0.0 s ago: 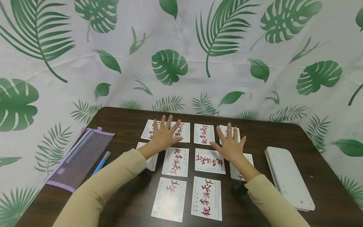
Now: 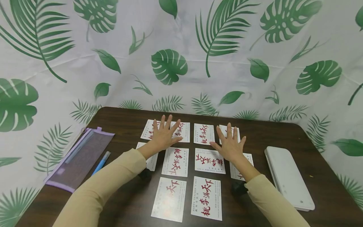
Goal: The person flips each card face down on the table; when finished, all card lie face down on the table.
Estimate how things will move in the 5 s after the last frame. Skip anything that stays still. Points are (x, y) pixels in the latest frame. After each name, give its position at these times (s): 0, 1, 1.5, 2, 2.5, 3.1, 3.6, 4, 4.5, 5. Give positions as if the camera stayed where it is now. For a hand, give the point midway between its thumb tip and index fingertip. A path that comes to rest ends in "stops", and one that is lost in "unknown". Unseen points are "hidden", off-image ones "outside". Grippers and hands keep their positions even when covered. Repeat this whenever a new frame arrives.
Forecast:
white card with red calligraphy: (151, 131) (151, 131) (151, 131) (151, 131) (153, 131) (153, 130) (154, 128) (156, 123) (157, 114) (157, 115)

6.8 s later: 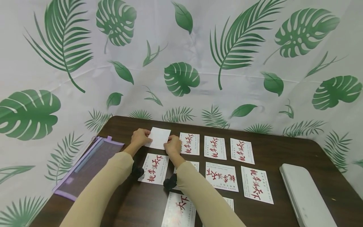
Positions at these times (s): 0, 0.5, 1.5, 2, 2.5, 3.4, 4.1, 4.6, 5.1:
white card with red calligraphy: (189, 144) (189, 144) (190, 145) (190, 144) (190, 143) (191, 134) (192, 133) (189, 134) (186, 141)
left hand: (153, 136) (153, 136) (183, 137) (184, 137) (183, 135) (183, 125) (191, 118) (181, 132) (178, 139)
right hand: (169, 141) (170, 140) (200, 137) (200, 137) (201, 134) (187, 137) (197, 130) (198, 134) (195, 142)

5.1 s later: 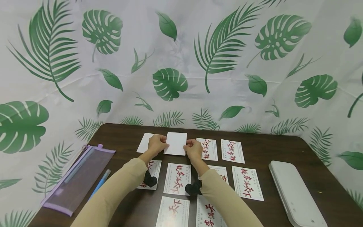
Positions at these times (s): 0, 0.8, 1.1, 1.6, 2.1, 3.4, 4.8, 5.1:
white card with red calligraphy: (207, 149) (207, 149) (207, 149) (207, 149) (207, 149) (207, 148) (203, 134) (204, 132)
left hand: (169, 142) (170, 144) (170, 145) (185, 139) (196, 142) (200, 143) (197, 129) (202, 124)
right hand: (187, 144) (187, 147) (187, 147) (205, 139) (217, 142) (218, 140) (200, 139) (205, 135)

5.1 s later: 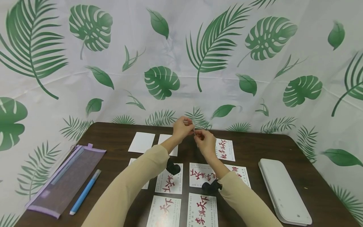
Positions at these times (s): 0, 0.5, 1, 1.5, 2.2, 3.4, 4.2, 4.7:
white card with red calligraphy: (195, 131) (196, 133) (195, 142) (196, 146) stops
left hand: (194, 123) (189, 131) (188, 141) (188, 145) (192, 140) (216, 142) (216, 147) (215, 137)
right hand: (197, 134) (207, 132) (205, 142) (206, 147) (211, 141) (233, 143) (234, 141) (234, 137)

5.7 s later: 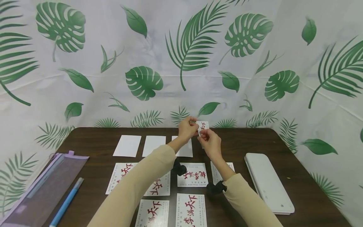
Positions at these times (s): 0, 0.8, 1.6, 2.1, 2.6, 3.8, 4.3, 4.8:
white card with red calligraphy: (203, 129) (205, 131) (207, 145) stops
left hand: (198, 124) (196, 129) (201, 146) (200, 150) (200, 146) (131, 155) (118, 165) (119, 167)
right hand: (201, 135) (217, 132) (218, 144) (218, 147) (218, 143) (145, 157) (139, 164) (140, 165)

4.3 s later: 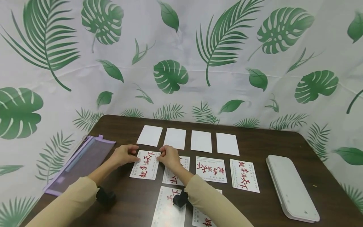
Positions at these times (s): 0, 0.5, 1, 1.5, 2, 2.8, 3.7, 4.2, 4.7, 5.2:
white card with red calligraphy: (145, 165) (145, 165) (145, 165) (149, 159) (155, 146) (153, 140) (141, 159) (141, 160) (140, 161) (141, 164)
left hand: (141, 154) (141, 156) (141, 155) (144, 146) (147, 137) (149, 129) (136, 155) (135, 156) (136, 157) (160, 156)
right hand: (160, 155) (161, 156) (161, 155) (165, 148) (153, 147) (165, 139) (155, 159) (155, 161) (156, 160) (183, 152)

